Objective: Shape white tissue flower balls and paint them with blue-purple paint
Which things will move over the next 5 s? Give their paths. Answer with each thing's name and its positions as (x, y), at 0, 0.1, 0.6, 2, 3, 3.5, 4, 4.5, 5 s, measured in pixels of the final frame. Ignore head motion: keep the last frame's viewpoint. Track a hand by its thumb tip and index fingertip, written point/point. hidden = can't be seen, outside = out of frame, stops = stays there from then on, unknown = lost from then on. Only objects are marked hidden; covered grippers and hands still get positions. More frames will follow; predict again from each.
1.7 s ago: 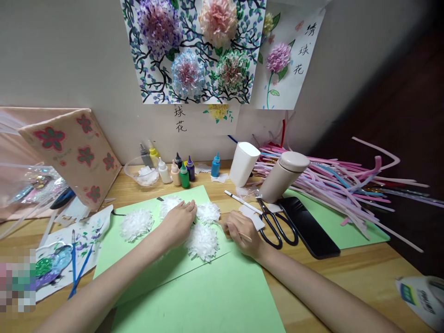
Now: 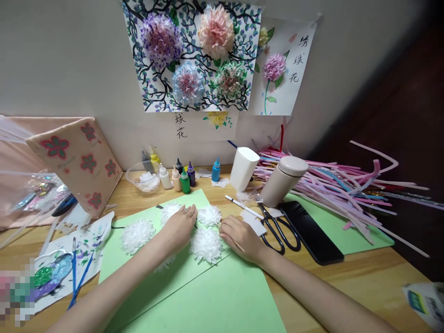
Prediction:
light wooden pencil: (237, 245) (239, 245) (236, 223) (253, 212) (257, 237) (246, 237) (253, 234) (241, 240) (237, 246)
left hand: (184, 227)/(199, 212) (184, 227)/(199, 211) (184, 230)/(199, 213) (185, 227)/(200, 215) (203, 212)/(202, 213) (209, 224)/(209, 227) (210, 224)/(209, 229) (209, 218)/(208, 221) (185, 215)/(203, 201)
right hand: (222, 233)/(222, 238) (225, 235)/(225, 241) (231, 222)/(227, 221) (240, 212)/(244, 214) (247, 224)/(233, 240) (234, 224)/(226, 241) (244, 221)/(234, 240) (231, 227)/(225, 243) (223, 232)/(221, 243)

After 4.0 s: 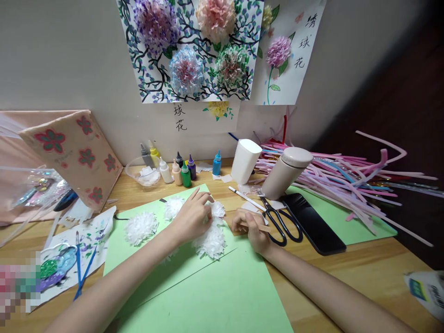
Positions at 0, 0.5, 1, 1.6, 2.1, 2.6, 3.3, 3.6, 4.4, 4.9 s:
light wooden pencil: (255, 227) (243, 232) (239, 239) (235, 247) (262, 230) (269, 215) (247, 209) (236, 210) (244, 212) (259, 226)
green sheet with white tissue flowers: (168, 240) (168, 240) (168, 240) (168, 240) (168, 240) (168, 240) (168, 240) (163, 249) (180, 233) (182, 234)
left hand: (211, 217)/(210, 222) (210, 212)/(210, 215) (187, 209)/(204, 195) (187, 209)/(204, 196) (208, 188)/(220, 186) (217, 187)/(227, 184) (118, 262)/(137, 248) (93, 311)/(108, 280) (133, 261)/(134, 240) (144, 268)/(153, 245)
right hand: (246, 213)/(236, 233) (232, 220)/(227, 236) (225, 225)/(223, 236) (221, 233)/(223, 240) (251, 213)/(242, 228) (263, 199)/(250, 207) (240, 204)/(234, 204) (231, 209)/(227, 208) (236, 207)/(233, 202) (252, 214)/(241, 225)

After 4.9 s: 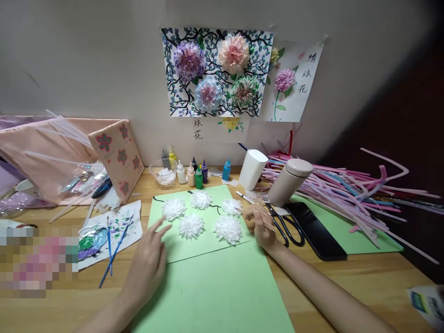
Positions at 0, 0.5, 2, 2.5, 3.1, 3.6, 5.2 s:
light wooden pencil: (263, 223) (253, 225) (265, 223) (265, 224) (265, 224) (266, 224) (261, 220)
left hand: (165, 247)/(173, 230) (211, 213)/(222, 208) (180, 192)/(192, 193) (175, 202)/(178, 207) (179, 201)/(183, 206) unknown
right hand: (257, 212)/(248, 222) (243, 213)/(242, 224) (256, 210)/(250, 226) stops

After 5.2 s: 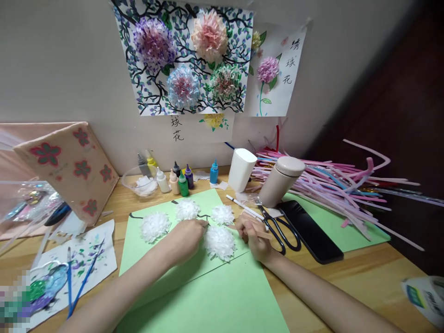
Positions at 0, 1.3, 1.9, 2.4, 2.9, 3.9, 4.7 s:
light wooden pencil: (255, 233) (252, 233) (251, 243) (255, 247) (250, 225) (264, 228) (244, 231)
right hand: (246, 221)/(243, 239) (242, 221)/(241, 240) (238, 230)/(239, 246) (241, 234)/(241, 248) (239, 216)/(236, 225) (255, 215)/(249, 224) (235, 221)/(227, 219)

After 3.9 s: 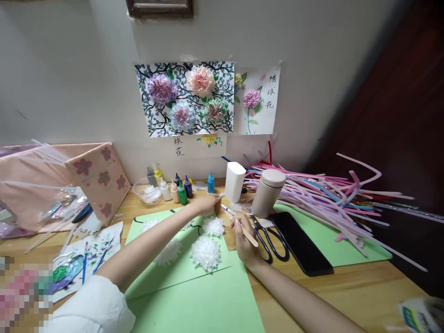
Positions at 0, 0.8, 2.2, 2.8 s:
light wooden pencil: (245, 232) (228, 235) (234, 239) (231, 248)
right hand: (237, 221)/(233, 229) (221, 226)/(215, 224) (229, 240)/(224, 241) (228, 241)/(227, 246)

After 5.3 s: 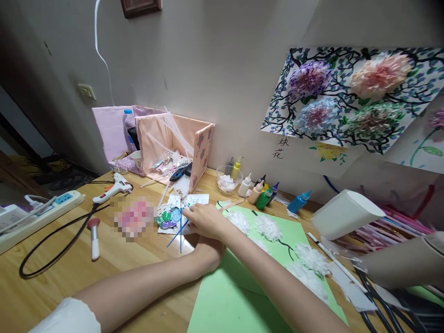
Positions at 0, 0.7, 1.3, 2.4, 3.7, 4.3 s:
thin blue paintbrush: (178, 232) (214, 192) (218, 191) (219, 191) (214, 192) (213, 194)
left hand: (224, 235)/(230, 229) (226, 234)/(231, 215) stops
right hand: (192, 223)/(188, 219) (210, 196)/(207, 199) (213, 193)/(211, 198) (216, 192)/(212, 196) (210, 196)/(209, 201) (210, 197)/(209, 203)

